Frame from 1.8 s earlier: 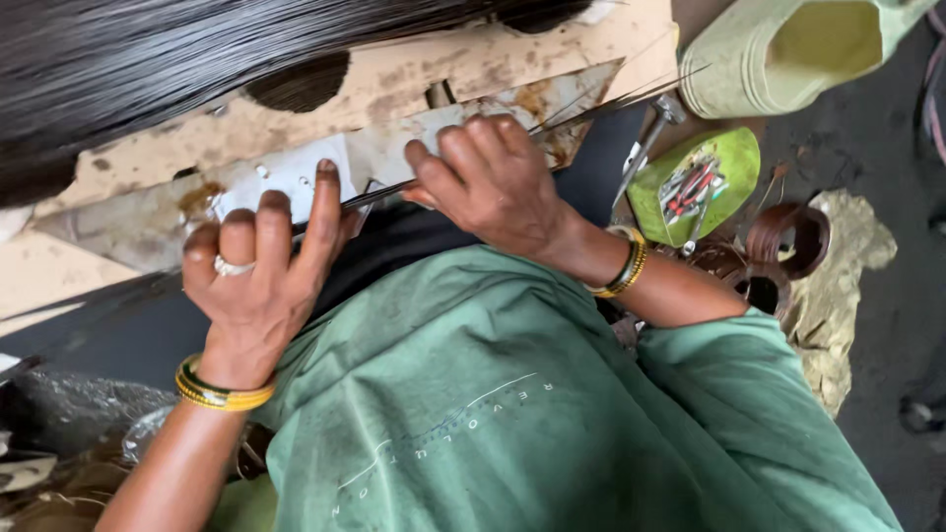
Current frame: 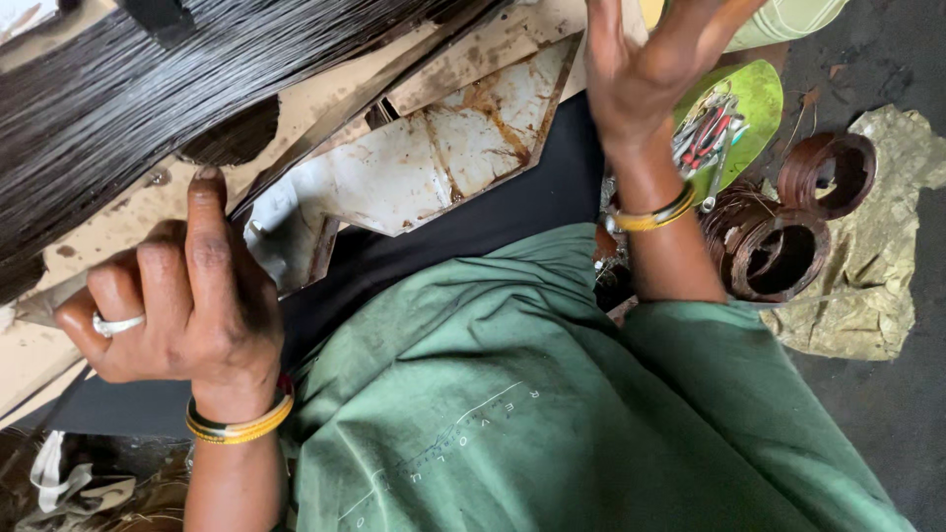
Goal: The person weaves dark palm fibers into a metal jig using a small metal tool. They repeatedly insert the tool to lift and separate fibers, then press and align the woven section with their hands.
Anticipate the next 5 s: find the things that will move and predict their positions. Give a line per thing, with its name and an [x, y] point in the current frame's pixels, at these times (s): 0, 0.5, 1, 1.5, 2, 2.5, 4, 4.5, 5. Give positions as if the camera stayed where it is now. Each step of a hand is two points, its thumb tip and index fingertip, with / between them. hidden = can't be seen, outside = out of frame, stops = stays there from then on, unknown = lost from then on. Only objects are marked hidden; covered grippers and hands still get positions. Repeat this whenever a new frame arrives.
bunch of thin notched metal strips: [273, 174] [179, 305] [177, 324] [255, 335] [293, 296] [282, 227] [328, 181] [277, 151] [366, 81]
left hand: [189, 233]/[196, 178] [190, 340]/[139, 299] [153, 396]/[129, 340] [207, 357]/[204, 319] [253, 335]/[257, 307] [215, 275]/[214, 221] [262, 218]/[283, 172] [235, 179]/[225, 125] [310, 110]/[317, 97]
right hand: outside [462, 56]/outside [435, 50]/outside [491, 86]/outside [509, 73]/[531, 9] [454, 51]/outside outside unknown

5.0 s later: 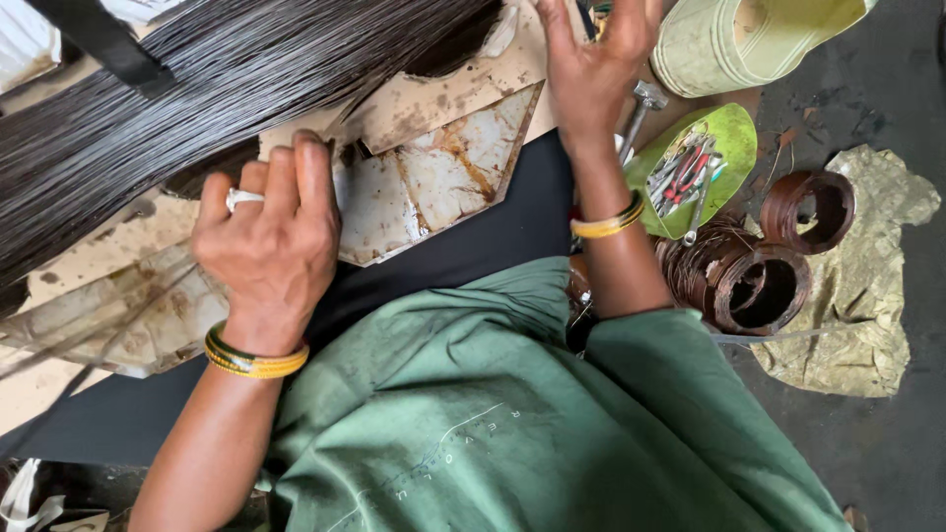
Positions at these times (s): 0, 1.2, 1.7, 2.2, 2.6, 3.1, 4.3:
bunch of thin notched metal strips: [333, 130] [349, 138] [350, 101] [369, 91] [352, 87] [188, 187] [239, 140]
left hand: [280, 157]/[287, 146] [318, 167]/[316, 158] [308, 142]/[315, 118] [321, 124]/[333, 101] [300, 128]/[318, 85] [312, 112]/[321, 79] [155, 202]/[147, 178]

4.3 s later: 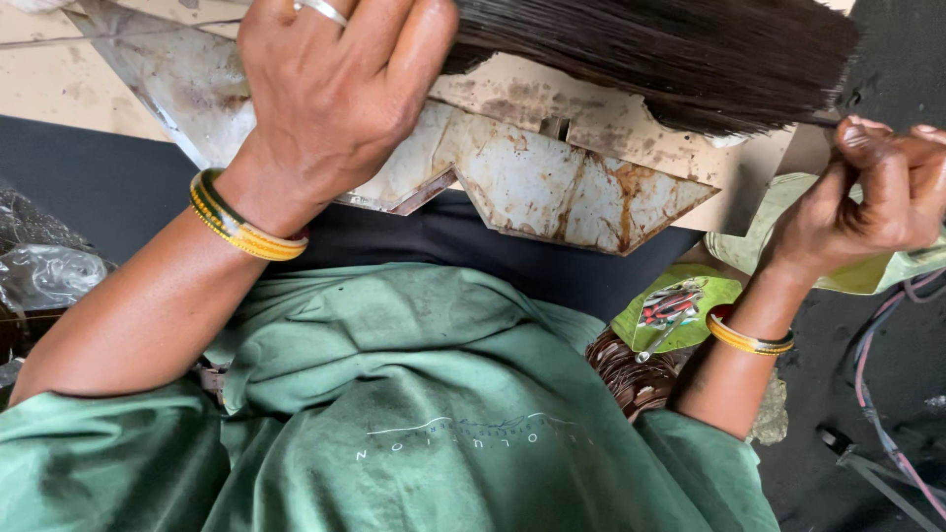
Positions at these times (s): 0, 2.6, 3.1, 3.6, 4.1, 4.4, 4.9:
thin knife with black wrapped handle: hidden [535, 159] [848, 164] hidden hidden hidden hidden
right hand: [845, 134]/[842, 136] [545, 145]/[564, 139] [863, 178]/[868, 144] unknown

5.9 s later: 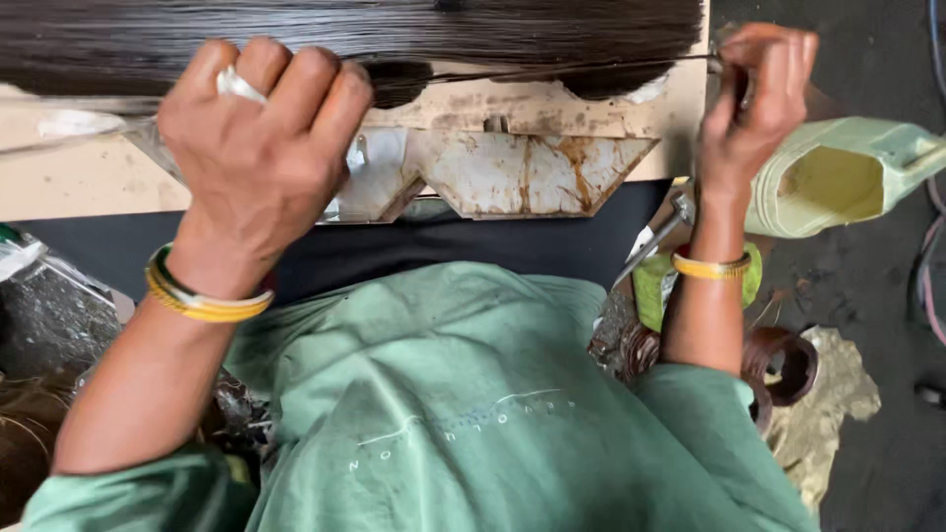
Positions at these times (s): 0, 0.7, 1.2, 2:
bunch of thin notched metal strips: hidden [422, 183] [425, 190] [390, 184]
left hand: [323, 108]/[325, 92] [404, 222]/[380, 137] [420, 234]/[393, 138] [360, 200]/[349, 157]
right hand: [730, 72]/[731, 65] [460, 229]/[470, 137] [457, 241]/[473, 151] [462, 184]/[440, 154]

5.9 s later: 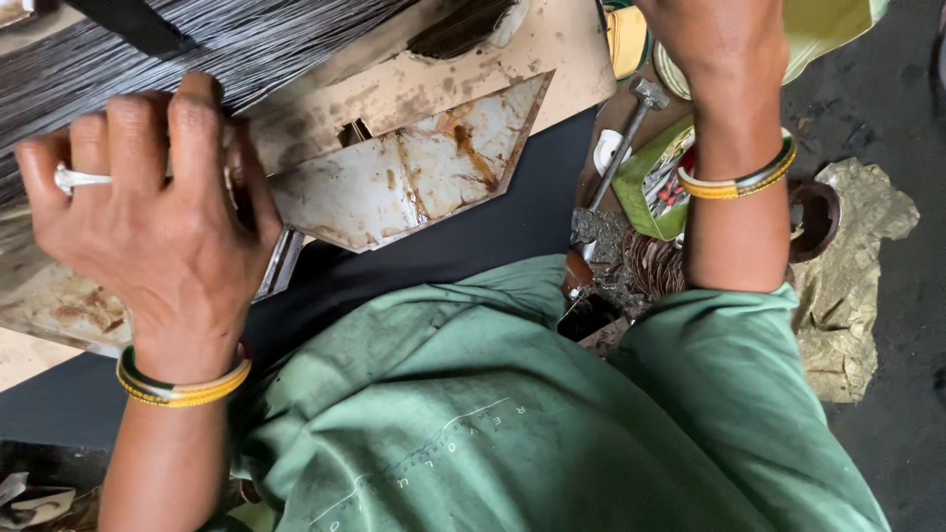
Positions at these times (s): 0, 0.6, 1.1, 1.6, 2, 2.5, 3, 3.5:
bunch of thin notched metal strips: [251, 118] [223, 146] [350, 63] [160, 157] [161, 145] [140, 139] [135, 145] [130, 150]
left hand: [218, 157]/[200, 128] [363, 54]/[374, 13] [294, 93]/[297, 78] [116, 218]/[98, 200] [108, 217]/[93, 191] [109, 188]/[86, 158] unknown

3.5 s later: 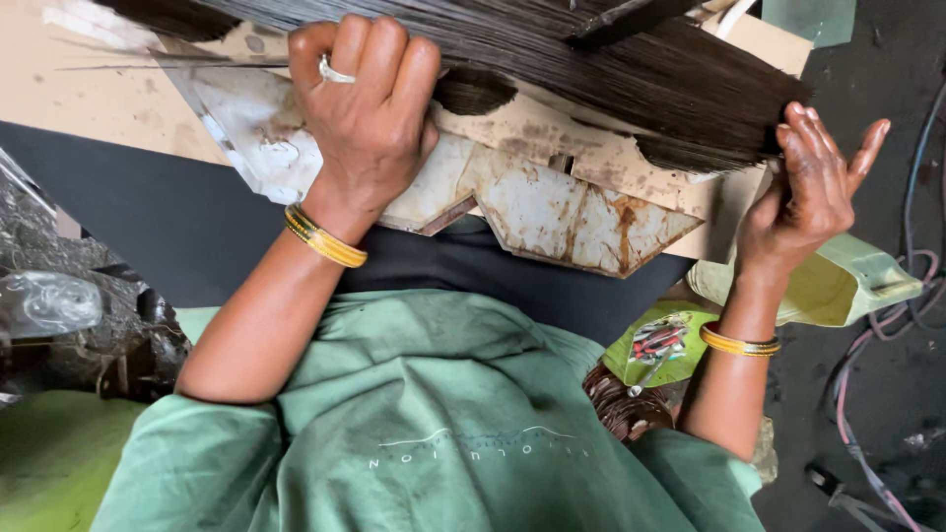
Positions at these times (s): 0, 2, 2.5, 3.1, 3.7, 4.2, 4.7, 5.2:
thin knife with black wrapped handle: hidden [604, 139] [584, 176] [598, 195] [596, 189] [587, 196] [586, 200] [581, 175]
right hand: [796, 151]/[777, 133] [630, 143]/[645, 144] [598, 183]/[606, 176] [619, 205]/[632, 204] [612, 200]/[630, 197] [605, 215]/[621, 209] [599, 217]/[615, 213] [579, 180]/[588, 178]

